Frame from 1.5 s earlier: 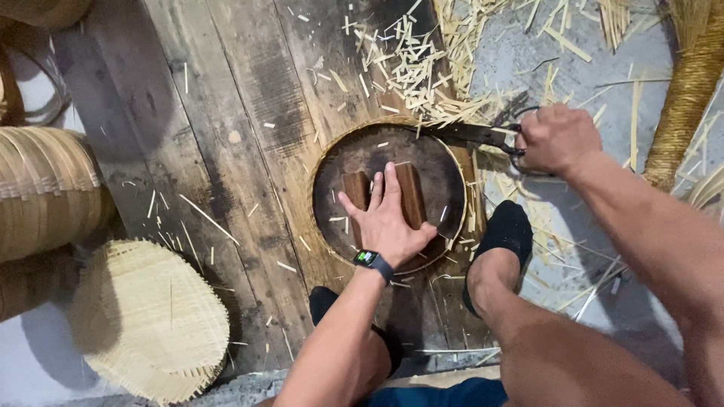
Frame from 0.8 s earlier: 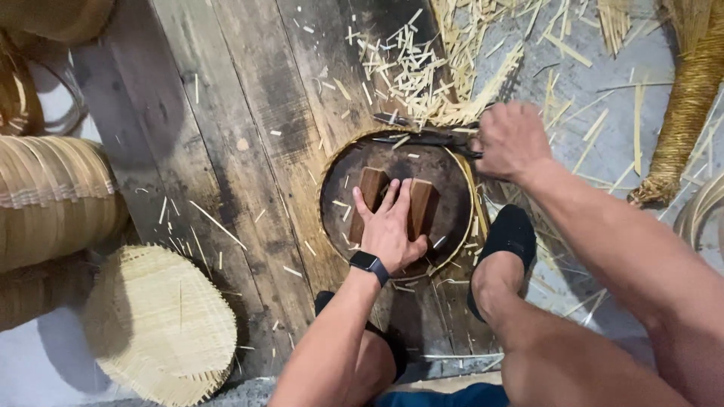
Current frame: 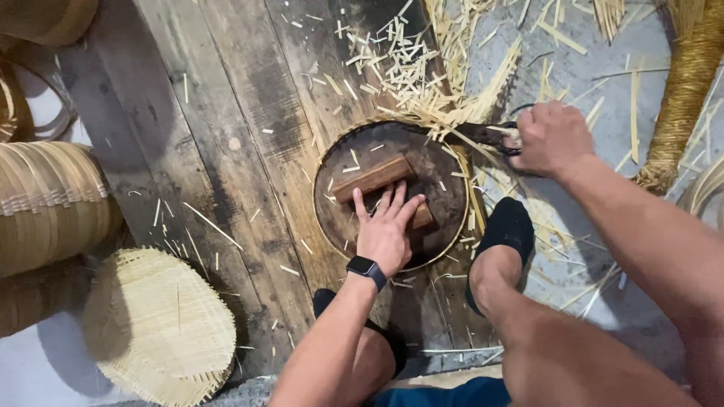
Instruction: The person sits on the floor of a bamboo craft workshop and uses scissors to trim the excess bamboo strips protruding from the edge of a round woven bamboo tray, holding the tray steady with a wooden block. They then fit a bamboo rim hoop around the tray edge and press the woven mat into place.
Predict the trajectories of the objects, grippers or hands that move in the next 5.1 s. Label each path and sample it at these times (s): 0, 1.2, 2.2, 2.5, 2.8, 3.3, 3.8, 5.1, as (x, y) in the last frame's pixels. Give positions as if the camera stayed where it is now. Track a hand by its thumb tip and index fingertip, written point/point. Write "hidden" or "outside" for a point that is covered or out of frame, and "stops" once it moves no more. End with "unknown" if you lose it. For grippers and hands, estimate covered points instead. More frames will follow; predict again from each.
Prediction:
black scissors: (489, 136) (503, 152) (462, 128) (487, 128) (549, 79) (555, 112) stops
round dark wooden block with handles: (391, 196) (405, 196) (399, 196) (400, 198) (400, 199) (398, 221) stops
round rimmed bamboo tray: (391, 196) (405, 196) (399, 196) (400, 197) (400, 198) (396, 219) (401, 222) (383, 180)
left hand: (400, 234)/(419, 196) (410, 160)/(346, 196) (435, 200)/(371, 157) (437, 214)/(383, 157) (435, 219)/(389, 156) (418, 152)/(413, 142) (417, 147)/(402, 139) (377, 251)/(371, 257)
right hand: (506, 143)/(526, 129) (520, 171)/(541, 158) (492, 154)/(519, 131) (524, 148)/(531, 138) (566, 121)/(587, 117) (463, 217)/(472, 215) (470, 214)/(476, 218) (462, 192)/(467, 193)

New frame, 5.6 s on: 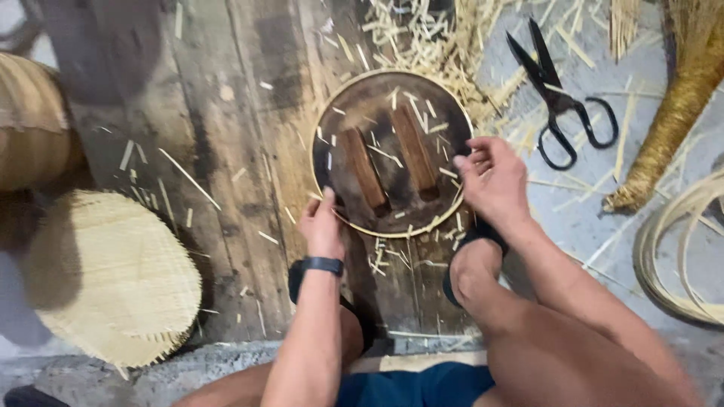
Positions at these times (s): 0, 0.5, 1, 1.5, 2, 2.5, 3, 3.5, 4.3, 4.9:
round dark wooden block with handles: (393, 153) (381, 150) (442, 223) (479, 226) (483, 225) (417, 180) (394, 168) (331, 204) stops
round rimmed bamboo tray: (393, 153) (359, 142) (330, 171) (323, 150) outside stops
round woven bamboo mat: (111, 278) (111, 278) (111, 278) (111, 278) (111, 278) (124, 298) (90, 229) (169, 140) (208, 197) (107, 298)
round woven bamboo mat: hidden hidden hidden hidden hidden hidden hidden (56, 182) (138, 246) (129, 271)
left hand: (339, 200)/(329, 204) (338, 190)/(310, 173) (258, 167)/(273, 161) (302, 215)/(310, 219) (323, 98)/(323, 98) (215, 267)/(167, 265) (137, 234)/(138, 233) (92, 239)/(100, 220) (203, 261)/(216, 256) (139, 305)/(151, 287)
right hand: (453, 168)/(461, 156) (373, 184)/(385, 153) (471, 240)/(451, 198) (516, 240)/(499, 198) (525, 230)/(510, 208) (498, 192)/(480, 171) (477, 194)/(478, 219) (455, 170)/(442, 139) (446, 175)/(436, 175) (446, 180)/(435, 181)

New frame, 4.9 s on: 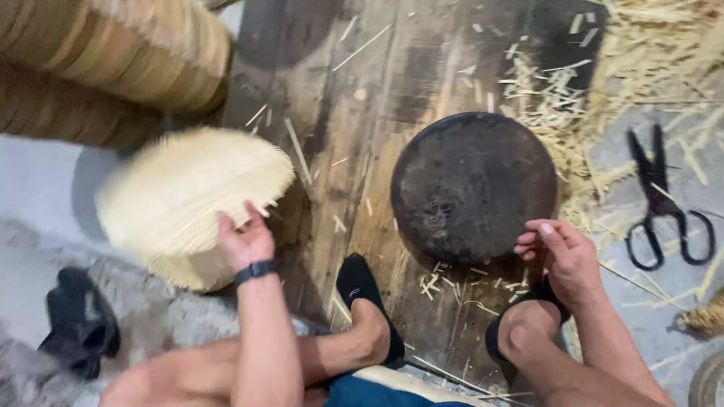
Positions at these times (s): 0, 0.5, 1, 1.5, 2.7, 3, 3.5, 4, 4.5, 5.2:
round woven bamboo mat: (195, 190) (520, 177) (507, 195) (513, 191) (506, 199) stops
round woven bamboo mat: (231, 188) (227, 211) stops
thin bamboo rim hoop: hidden hidden hidden hidden hidden outside (637, 167) (598, 225) (515, 189) (512, 190)
thin bamboo rim hoop: hidden hidden hidden hidden outside outside (696, 374) (654, 377) stops
left hand: (214, 210)/(226, 201) (428, 232)/(425, 227) (412, 216)/(374, 207) (412, 186)/(404, 180) outside (524, 87)/(560, 105) (445, 135)/(462, 152) (448, 133)/(441, 160) (422, 165)/(418, 153) (425, 181)/(420, 171)
right hand: (545, 225)/(530, 223) (626, 214)/(587, 195) (573, 219)/(585, 205) (579, 223)/(587, 216) outside unknown

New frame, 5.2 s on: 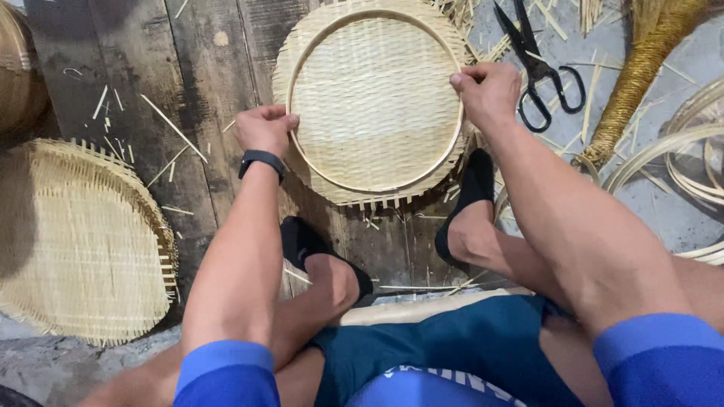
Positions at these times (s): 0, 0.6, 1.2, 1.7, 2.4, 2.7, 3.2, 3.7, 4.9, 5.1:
black scissors: (536, 68) (536, 68) (536, 68) (536, 68) (536, 68) (536, 68) (536, 68) (536, 68) (536, 68) (510, 76)
round woven bamboo mat: (373, 102) (373, 102) (373, 102) (386, 102) (384, 111) (381, 109) (376, 128) (376, 128) (376, 128) (378, 115)
thin bamboo rim hoop: (376, 99) (379, 108) (382, 116) (389, 113) (385, 119) (381, 113) (376, 128) (376, 128) (376, 128) (378, 115)
left hand: (293, 122)/(284, 113) (296, 128)/(290, 123) (301, 122)/(294, 112) (354, 21)/(351, 22) (357, 9)/(350, 36) (334, 12)/(326, 37) (273, 78)/(278, 92) (279, 107)/(279, 126) (366, 74)/(309, 81) (403, 78)/(334, 89)
right hand: (454, 79)/(463, 74) (461, 86)/(464, 90) (421, 124)/(441, 88) (359, 194)/(357, 141) (398, 13)/(407, 37) (423, 18)/(432, 45) (493, 15)/(488, 20) (526, 144)/(521, 138) (507, 107)/(525, 92) (509, 119)/(537, 91)

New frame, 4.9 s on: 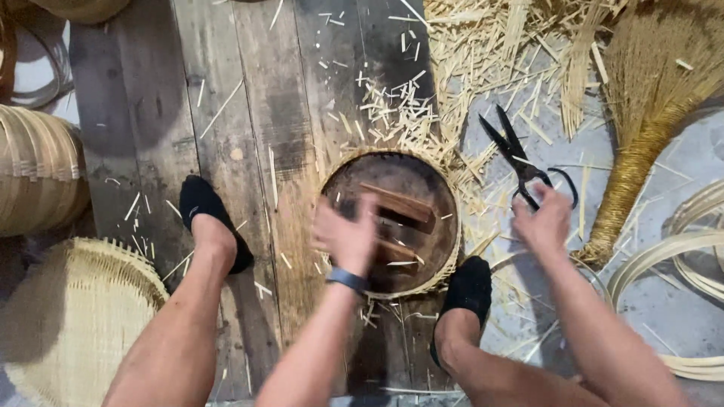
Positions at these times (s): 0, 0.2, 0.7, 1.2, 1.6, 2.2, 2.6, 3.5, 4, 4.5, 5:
black scissors: (525, 170) (517, 172) (493, 224) (476, 195) (478, 188) (442, 177) (459, 182) (455, 186) (457, 186) (455, 180) (448, 181)
round dark wooden block with handles: (388, 222) (383, 218) (372, 218) (378, 218) (381, 221) (381, 229) (378, 225) (367, 227) stops
round woven bamboo mat: (388, 222) (383, 217) (372, 217) (378, 217) (382, 220) (383, 228) (381, 224) (371, 226) stops
thin bamboo rim hoop: (388, 222) (383, 217) (372, 217) (378, 217) (382, 220) (383, 228) (381, 224) (371, 226) stops
left hand: (365, 190)/(318, 192) (404, 185)/(341, 195) (404, 217)/(332, 192) (415, 230)/(355, 188) (411, 248)/(395, 205) (396, 266)/(399, 220) (421, 221)/(363, 181) (415, 231)/(334, 194) (414, 240)/(360, 189) (402, 247)/(373, 194) (391, 255)/(391, 205)
right hand: (515, 202)/(533, 188) (521, 210)/(548, 184) (495, 243)/(519, 236) (487, 209)/(511, 209) (494, 204)/(511, 206) (470, 202)/(490, 190) (481, 199)/(499, 186) (475, 200)/(496, 189) (475, 199)/(493, 191) (475, 197)/(497, 196) (470, 200)/(487, 186)

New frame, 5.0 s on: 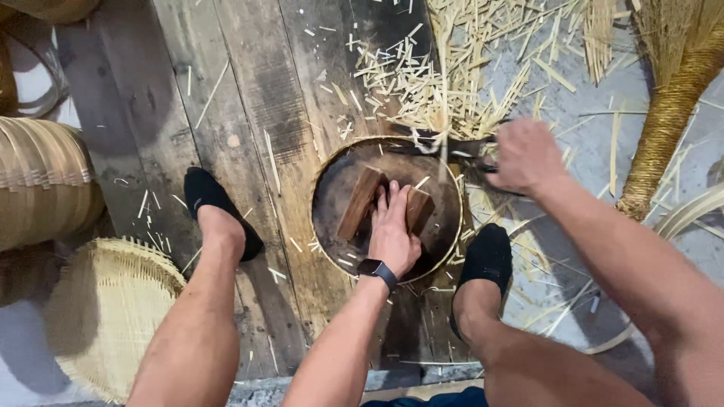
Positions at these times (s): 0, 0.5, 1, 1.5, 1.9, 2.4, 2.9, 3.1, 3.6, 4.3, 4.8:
black scissors: (464, 151) (461, 148) (448, 150) (446, 145) (476, 144) (468, 149) (552, 120) stops
round woven bamboo mat: (387, 209) (384, 207) (382, 210) (384, 211) (382, 215) (381, 215) (391, 221) (395, 223) (388, 223) (386, 214) (404, 190)
thin bamboo rim hoop: (387, 209) (384, 207) (382, 210) (384, 211) (382, 215) (381, 215) (391, 221) (395, 223) (388, 223) (386, 214) (404, 190)
left hand: (408, 237)/(402, 185) (402, 242)/(415, 198) (390, 250)/(416, 216) (387, 254)/(414, 240) (381, 266)/(400, 257) (373, 268)/(395, 264) (391, 143)/(385, 142) (410, 151)/(400, 153) (312, 188)/(310, 199) (330, 254)/(328, 255) (397, 265)/(389, 266)
right hand: (492, 168)/(511, 150) (487, 174)/(507, 154) (477, 169)/(499, 149) (477, 163)/(502, 151) (501, 159)/(525, 149) (507, 168)/(518, 162) (519, 177)/(532, 167) (458, 210)/(465, 210) (451, 220)/(473, 222) (450, 212)/(459, 215) (479, 205)/(485, 203)

